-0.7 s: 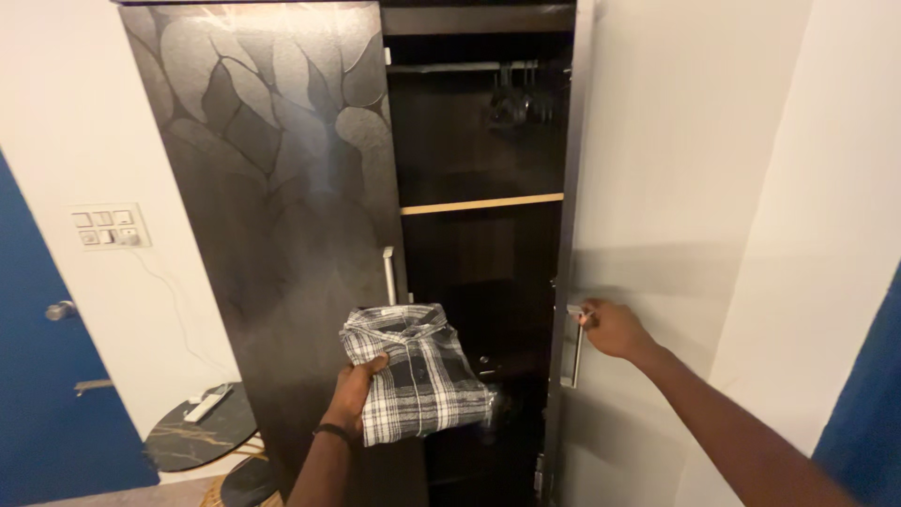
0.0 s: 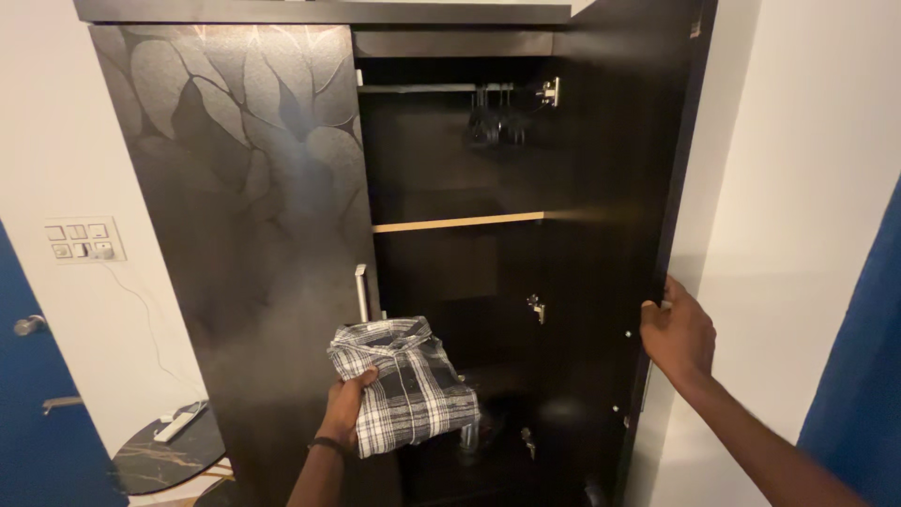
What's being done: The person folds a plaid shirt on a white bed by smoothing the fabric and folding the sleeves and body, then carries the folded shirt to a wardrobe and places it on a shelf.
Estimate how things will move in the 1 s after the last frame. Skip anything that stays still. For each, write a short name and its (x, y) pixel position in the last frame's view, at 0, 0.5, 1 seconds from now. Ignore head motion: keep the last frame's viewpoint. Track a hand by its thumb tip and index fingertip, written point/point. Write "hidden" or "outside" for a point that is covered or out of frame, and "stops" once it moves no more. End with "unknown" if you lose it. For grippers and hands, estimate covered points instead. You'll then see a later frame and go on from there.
folded plaid shirt: (403, 386) (425, 381) (432, 374)
dark wardrobe door: (619, 253) (637, 243) (636, 243)
left hand: (374, 372)/(372, 371) (395, 366)/(397, 365) (401, 360)/(402, 356)
right hand: (648, 308)/(655, 279) (688, 298)/(704, 276) (606, 312)/(610, 295)

